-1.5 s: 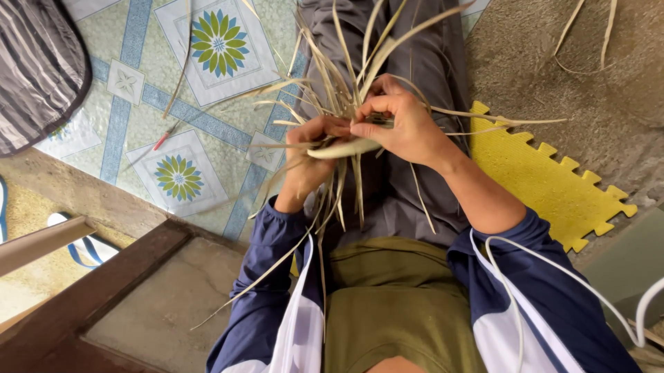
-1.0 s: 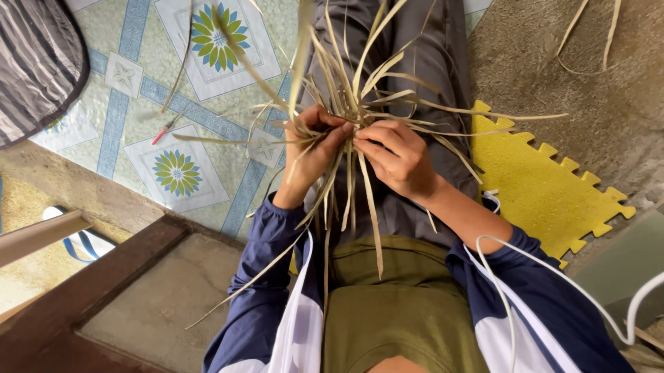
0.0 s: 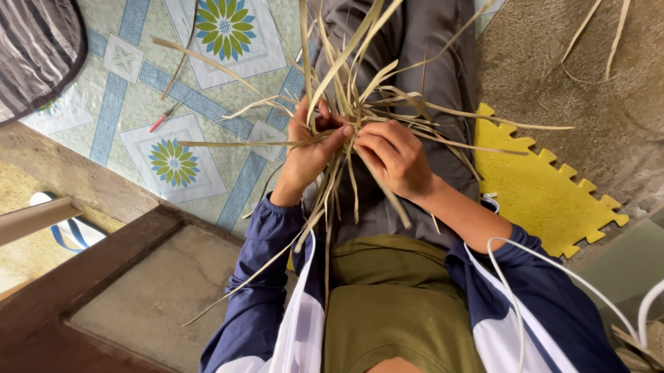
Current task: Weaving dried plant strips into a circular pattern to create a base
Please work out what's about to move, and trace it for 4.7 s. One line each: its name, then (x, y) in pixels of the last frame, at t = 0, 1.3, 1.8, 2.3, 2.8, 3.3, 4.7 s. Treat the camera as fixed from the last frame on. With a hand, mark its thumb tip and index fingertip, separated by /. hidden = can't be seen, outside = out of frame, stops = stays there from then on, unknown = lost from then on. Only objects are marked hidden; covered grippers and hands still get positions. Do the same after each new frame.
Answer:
left hand: (353, 127)/(329, 115) (355, 133)/(337, 114) (361, 132)/(341, 111) (356, 128)/(330, 109) (352, 128)/(328, 102) (184, 127)/(186, 121) (358, 133)/(355, 125)
right hand: (355, 141)/(353, 141) (361, 139)/(365, 137) (358, 125)/(360, 121) (361, 143)/(360, 144) (352, 159)/(335, 149) (344, 145)/(331, 142) (368, 132)/(366, 130)

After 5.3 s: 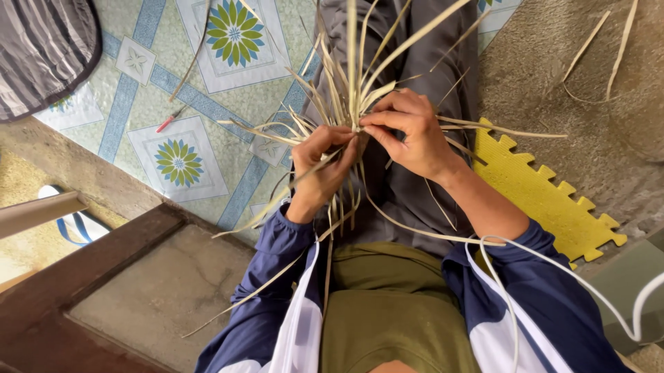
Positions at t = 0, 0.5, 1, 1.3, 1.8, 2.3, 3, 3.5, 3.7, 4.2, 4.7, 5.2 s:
woven bundle of dried plant strips: (356, 124) (359, 121) (360, 126) (358, 133) (354, 136) (352, 136) (347, 135) (350, 141) (351, 143) (355, 144) (384, 112) (366, 101)
left hand: (360, 138)/(358, 135) (362, 145)/(363, 144) (360, 138)/(359, 142) (353, 140)/(349, 147) (353, 141)/(340, 136) (356, 147)/(342, 137) (357, 153)/(340, 141) (354, 155)/(347, 143) (353, 155)/(349, 145) (354, 153)/(355, 157) (379, 130)/(385, 132) (373, 112)/(370, 104)
right hand: (364, 126)/(363, 123) (361, 134)/(358, 121) (362, 137)/(362, 140) (357, 157)/(354, 150) (353, 166)/(351, 159) (357, 147)/(355, 148) (352, 137)/(351, 136) (356, 143)/(358, 144) (355, 159)/(353, 160) (357, 178)/(360, 167) (403, 150)/(399, 134) (370, 112)/(374, 101)

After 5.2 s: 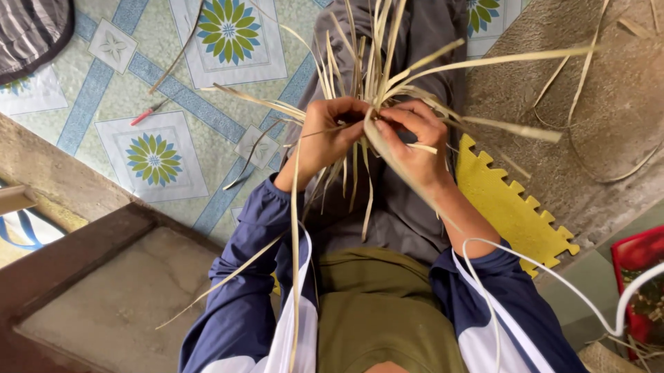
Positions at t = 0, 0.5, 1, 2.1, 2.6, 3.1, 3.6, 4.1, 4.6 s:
left hand: (379, 120)/(377, 112) (372, 119)/(374, 109) (368, 115)/(368, 98) (364, 122)/(354, 99) (374, 113)/(359, 91) (370, 127)/(358, 102) (376, 132)/(367, 115) (360, 124)/(340, 105) (366, 130)/(347, 101)
right hand: (377, 120)/(382, 111) (377, 118)/(374, 114) (379, 106)/(372, 94) (379, 100)/(368, 97) (374, 103)/(381, 92) (378, 133)/(381, 134) (380, 130)/(382, 132) (436, 111)/(448, 108) (387, 137)/(383, 130)

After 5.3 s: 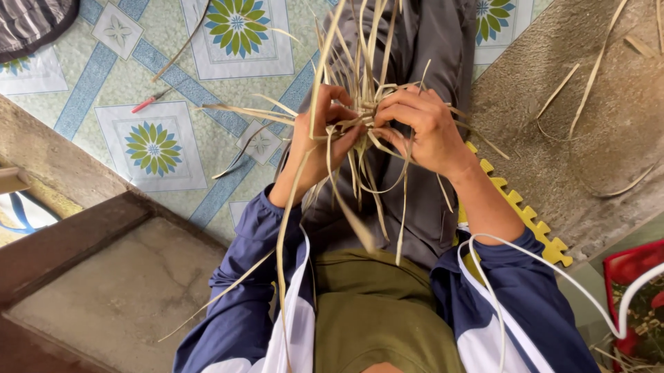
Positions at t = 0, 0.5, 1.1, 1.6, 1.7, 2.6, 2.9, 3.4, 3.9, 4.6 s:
left hand: (364, 129)/(350, 102) (368, 132)/(348, 116) (377, 134)/(358, 107) (367, 127)/(347, 104) (369, 125)/(347, 102) (369, 143)/(367, 106) (369, 133)/(350, 116) (373, 127)/(370, 120) (376, 133)/(376, 119) (376, 132)/(373, 129)
right hand: (370, 127)/(378, 127) (370, 134)/(372, 132) (374, 123)/(374, 122) (371, 137)/(373, 143) (371, 153)/(370, 157) (379, 137)/(378, 123) (385, 132)/(383, 121) (380, 125)/(380, 124) (377, 123)/(381, 120) (371, 124)/(375, 115)

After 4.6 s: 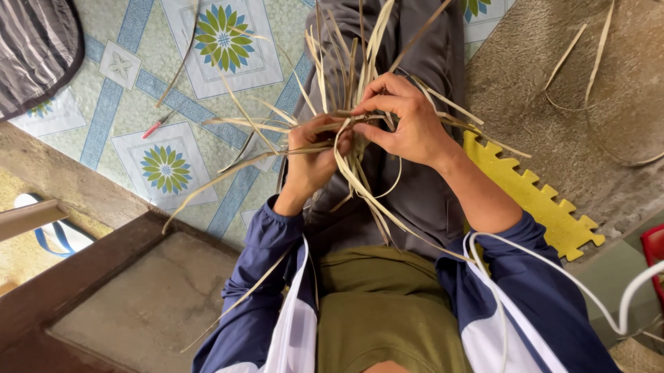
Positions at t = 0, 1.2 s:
left hand: (358, 133)/(354, 130) (356, 135)/(336, 128)
right hand: (353, 125)/(355, 116) (362, 153)/(357, 134)

